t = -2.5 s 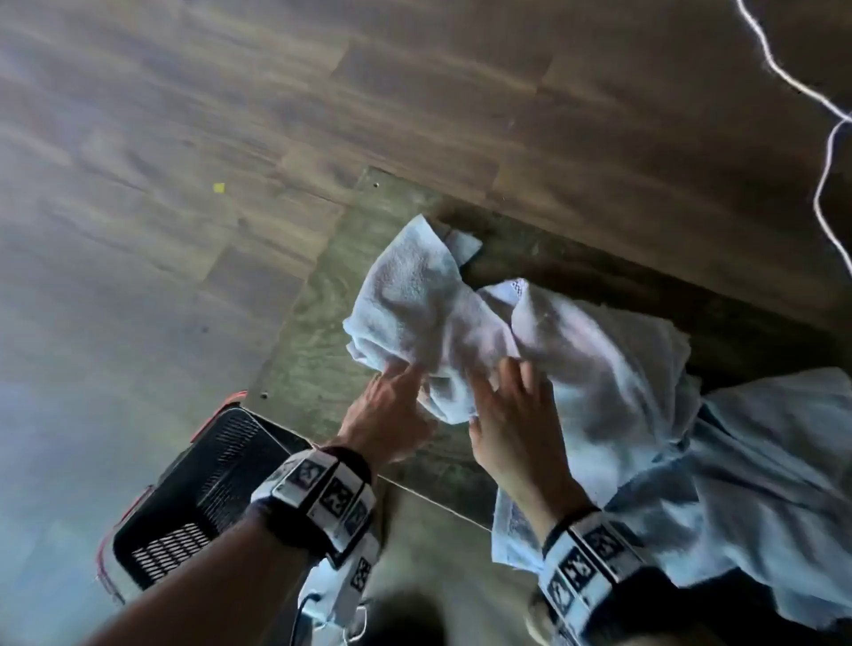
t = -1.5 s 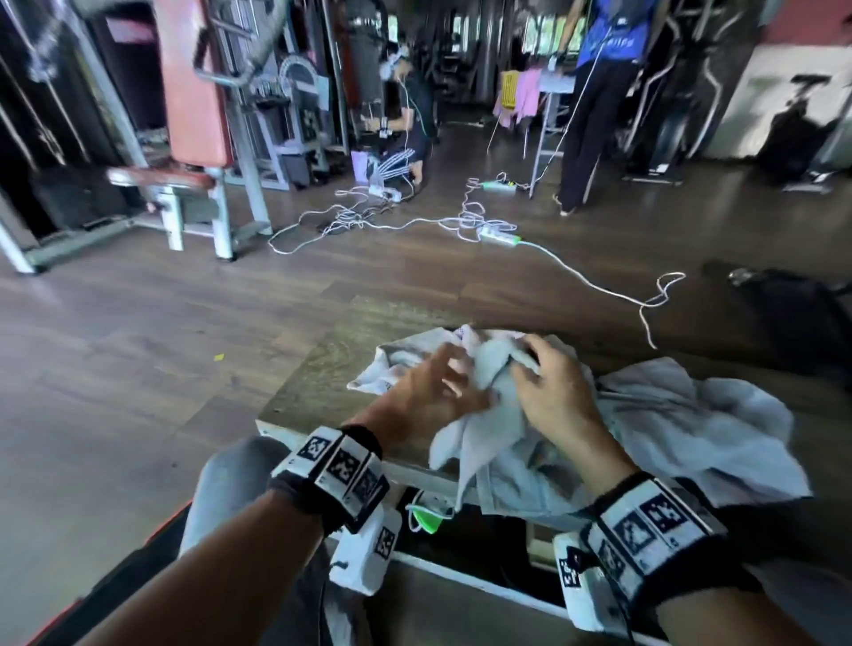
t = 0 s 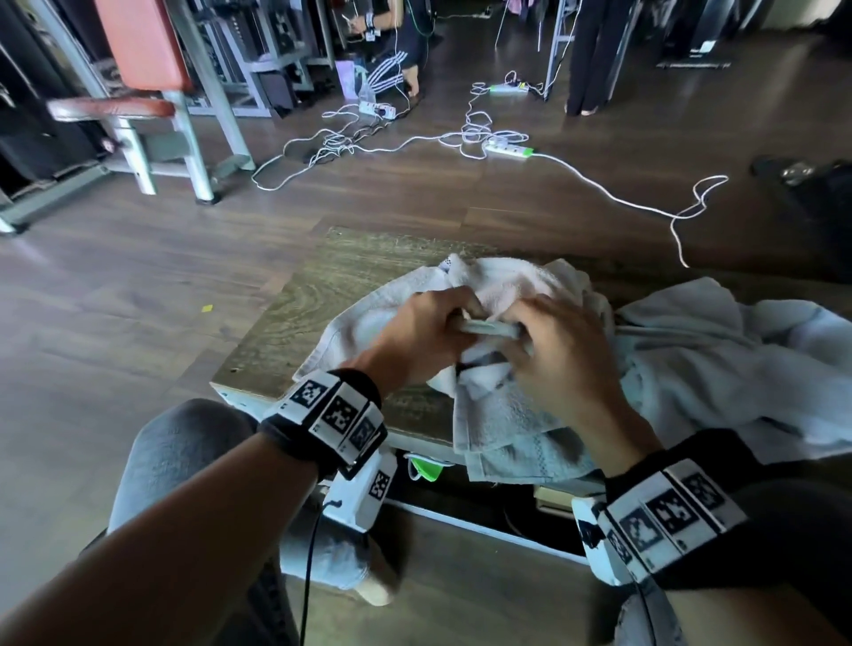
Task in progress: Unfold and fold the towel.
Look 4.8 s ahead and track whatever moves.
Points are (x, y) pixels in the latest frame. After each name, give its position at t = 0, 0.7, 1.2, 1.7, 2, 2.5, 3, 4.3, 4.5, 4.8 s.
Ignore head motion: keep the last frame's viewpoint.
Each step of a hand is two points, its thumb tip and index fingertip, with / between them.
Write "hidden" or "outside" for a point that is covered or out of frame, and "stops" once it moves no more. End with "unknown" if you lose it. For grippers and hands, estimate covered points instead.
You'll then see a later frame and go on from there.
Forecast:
small white towel with checkered stripe: (459, 326) (472, 332) (468, 326) (475, 342) (492, 331) (545, 350) (500, 394) (370, 351) (369, 355) (360, 235)
left hand: (478, 336)/(476, 328) (444, 335)/(453, 320) (429, 328)/(416, 339) (454, 358)/(440, 361) (401, 321)/(388, 341) (414, 274)/(408, 299) (497, 407)/(488, 401) (363, 351)/(364, 352) (356, 332)/(351, 342) (344, 172)/(325, 193)
right hand: (496, 336)/(509, 330) (535, 312)/(538, 329) (496, 310)/(497, 319) (459, 334)/(461, 327) (566, 269)/(569, 301) (699, 312)/(698, 339) (534, 398)/(552, 425) (381, 328)/(395, 344) (372, 335)/(378, 343) (368, 177)/(383, 194)

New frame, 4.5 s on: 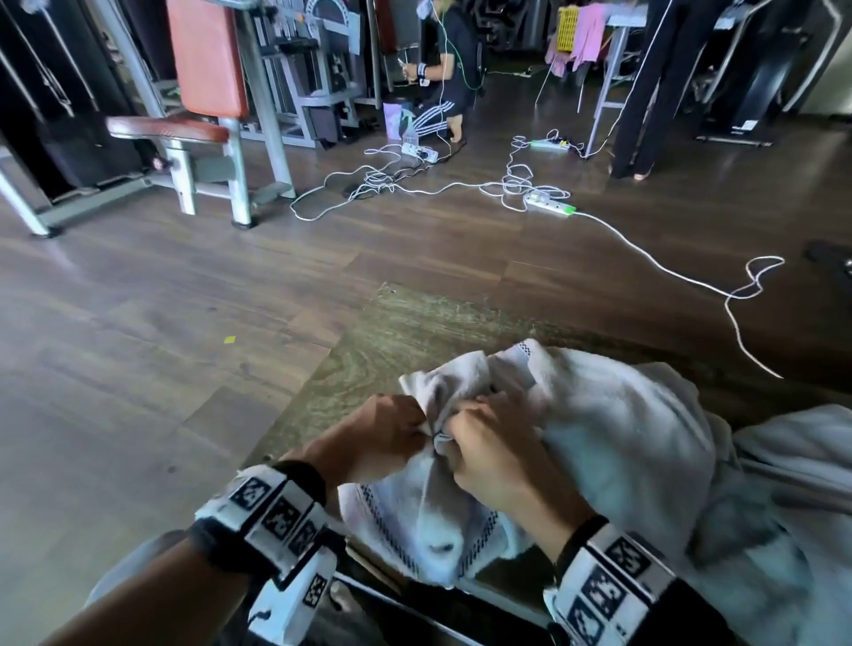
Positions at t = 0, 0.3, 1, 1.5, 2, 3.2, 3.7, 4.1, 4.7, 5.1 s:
small white towel with checkered stripe: (437, 466) (453, 328) (515, 245) (516, 296) (506, 454) (479, 383) (474, 379) (485, 375) (523, 521) (540, 495)
left hand: (425, 436)/(412, 442) (441, 252)/(418, 275) (418, 160)/(426, 173) (391, 249)/(403, 258) (327, 383)/(335, 407) (407, 294)/(401, 300) (393, 315)/(393, 311) (386, 342)/(385, 333) (583, 478)/(586, 448) (614, 434)/(608, 425)
right hand: (445, 443)/(448, 451) (471, 261)/(484, 282) (641, 205)/(641, 207) (658, 287)/(651, 297) (731, 493)/(714, 515) (562, 313)/(560, 316) (559, 324)/(552, 328) (612, 323)/(616, 320) (645, 498)/(638, 506) (634, 453)/(635, 446)

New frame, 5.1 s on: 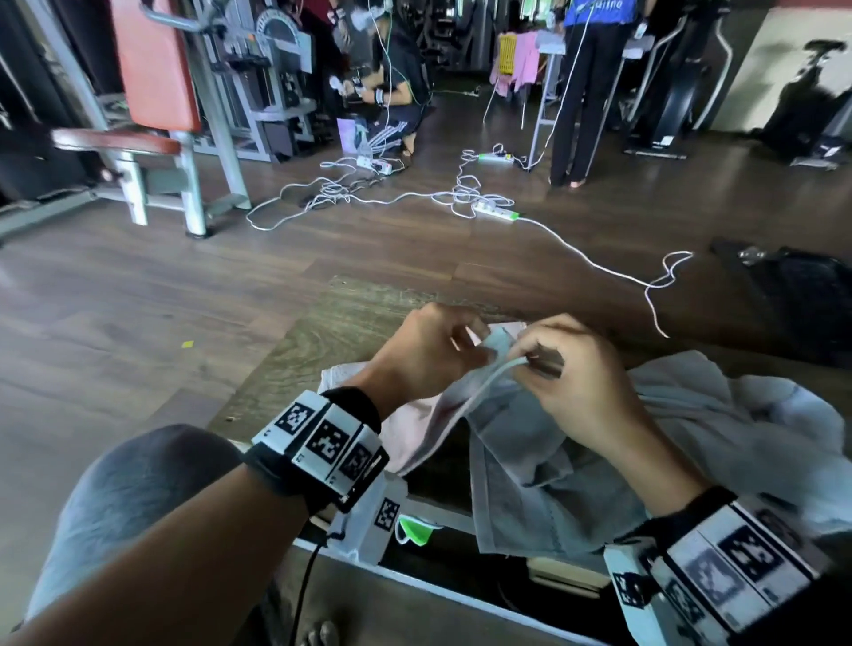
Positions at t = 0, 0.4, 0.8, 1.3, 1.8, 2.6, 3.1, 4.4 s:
small white towel with checkered stripe: (446, 406) (445, 398) (439, 404) (447, 398) (433, 406) (425, 410) (430, 409) (436, 380)
left hand: (497, 356)/(491, 348) (490, 341)/(494, 329) (478, 333)/(486, 342) (468, 328)/(472, 328) (458, 336)/(466, 338) (449, 341)/(456, 337) (458, 345)/(460, 340) (449, 387)/(423, 399)
right hand: (513, 370)/(510, 362) (500, 351)/(502, 336) (491, 355)/(499, 341) (496, 357)/(495, 344) (478, 343)/(472, 336) (468, 341)/(472, 342) (475, 344)/(477, 341) (493, 323)/(489, 319)

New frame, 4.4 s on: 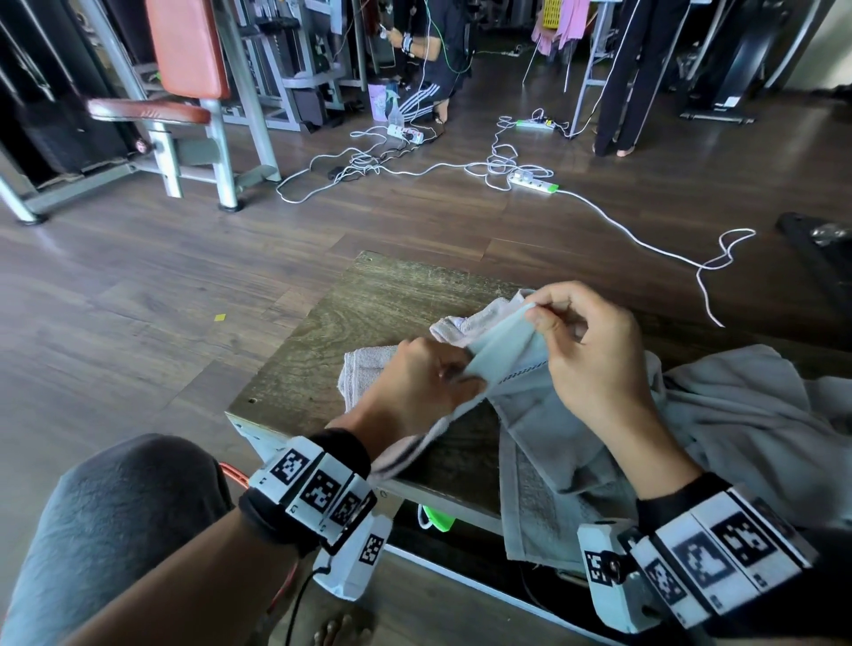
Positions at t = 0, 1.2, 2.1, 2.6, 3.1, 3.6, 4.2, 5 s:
small white towel with checkered stripe: (466, 373) (442, 334) (377, 364) (364, 429) (373, 403) (372, 405) (341, 384) (345, 387)
left hand: (479, 381)/(450, 393) (240, 248)/(243, 246) (187, 355)/(200, 360) (215, 414)/(224, 420) (249, 369)/(259, 376) (261, 375)/(254, 381) (244, 470)/(247, 438) (288, 468)/(254, 430)
right hand: (533, 311)/(529, 307) (653, 223)/(648, 210) (535, 350)/(529, 358) (493, 363)/(482, 369) (465, 337)/(457, 348) (456, 337)/(451, 344) (475, 361)/(459, 358) (431, 422)/(409, 380)

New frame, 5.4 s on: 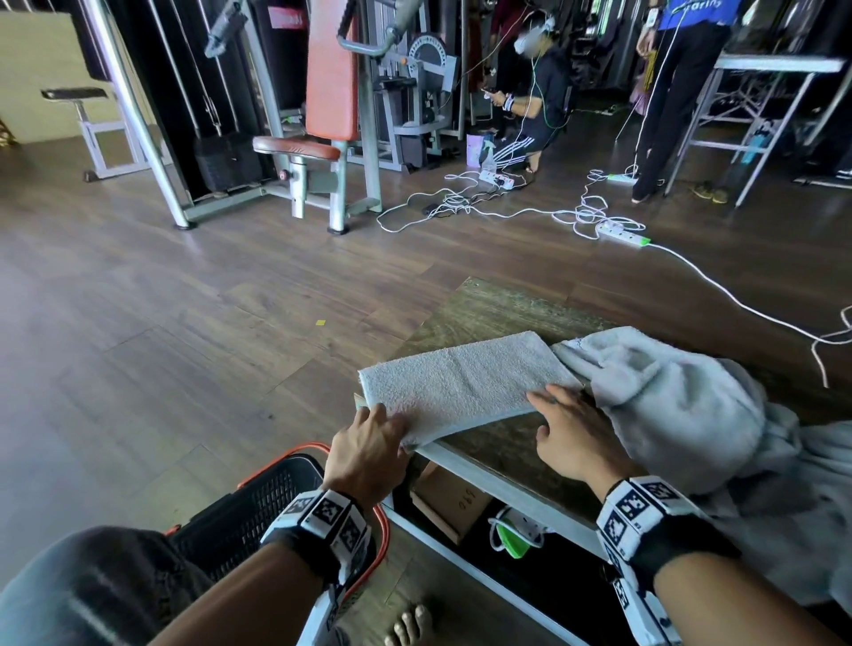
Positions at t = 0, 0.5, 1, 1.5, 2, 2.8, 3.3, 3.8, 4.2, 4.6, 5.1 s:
small white towel with checkered stripe: (466, 386) (473, 401) (490, 423) (488, 419) (487, 420) (482, 400) (491, 417) (543, 442) (531, 445) (537, 430) (524, 422)
left hand: (409, 442)/(405, 424) (460, 440)/(455, 408) (488, 450)/(489, 408) (534, 426)/(527, 389) (538, 433)/(524, 381) (434, 461)/(475, 401) (425, 481)/(466, 416) (516, 461)/(491, 470) (517, 455)/(499, 445) (502, 397)/(494, 404) (525, 375)/(511, 360)
right hand: (544, 425)/(528, 388) (531, 421)/(528, 396) (535, 422)/(527, 402) (528, 389)/(529, 359) (519, 383)/(540, 361) (548, 507)/(526, 432) (547, 491)/(536, 475) (599, 460)/(594, 468) (575, 461)/(588, 471) (578, 421)/(589, 437) (555, 429)/(559, 428)

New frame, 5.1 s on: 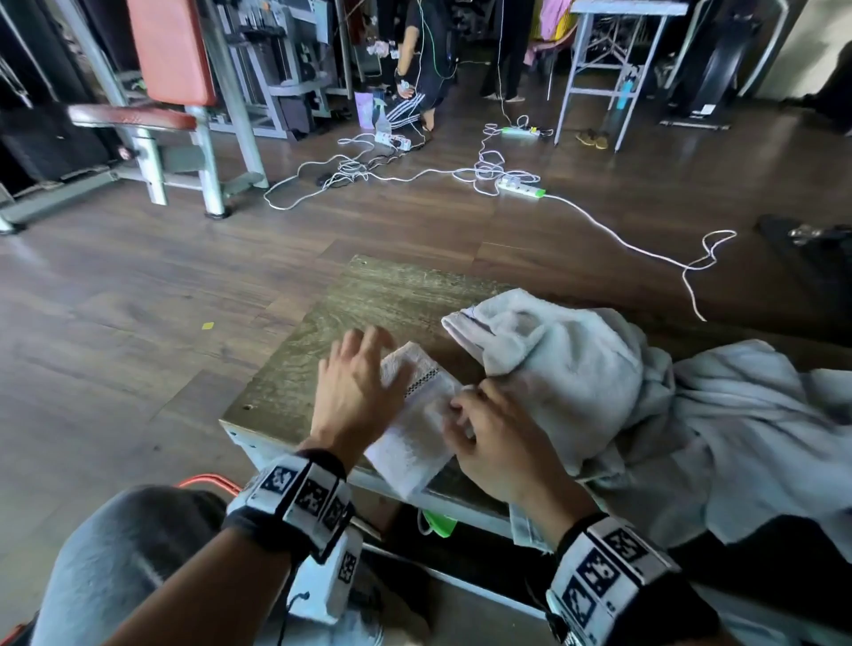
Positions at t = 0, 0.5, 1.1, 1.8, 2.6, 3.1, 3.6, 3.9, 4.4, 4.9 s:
small white towel with checkered stripe: (413, 417) (388, 419) (389, 425) (387, 410) (392, 425) (397, 431) (361, 441) (196, 411) outside outside
left hand: (408, 365)/(392, 350) (443, 481)/(439, 412) (440, 449)/(449, 420) (381, 403)/(384, 365) (361, 396)/(357, 361) (358, 409)/(340, 396) (344, 395)/(333, 398) (96, 376)/(99, 363) outside outside
right hand: (444, 419)/(452, 414) (460, 445)/(449, 431) (481, 457)/(462, 440) (388, 403)/(397, 365) (422, 405)/(439, 367) (440, 425)/(459, 388) (412, 410)/(409, 415) (273, 371)/(279, 346) outside (53, 636)/(52, 641)

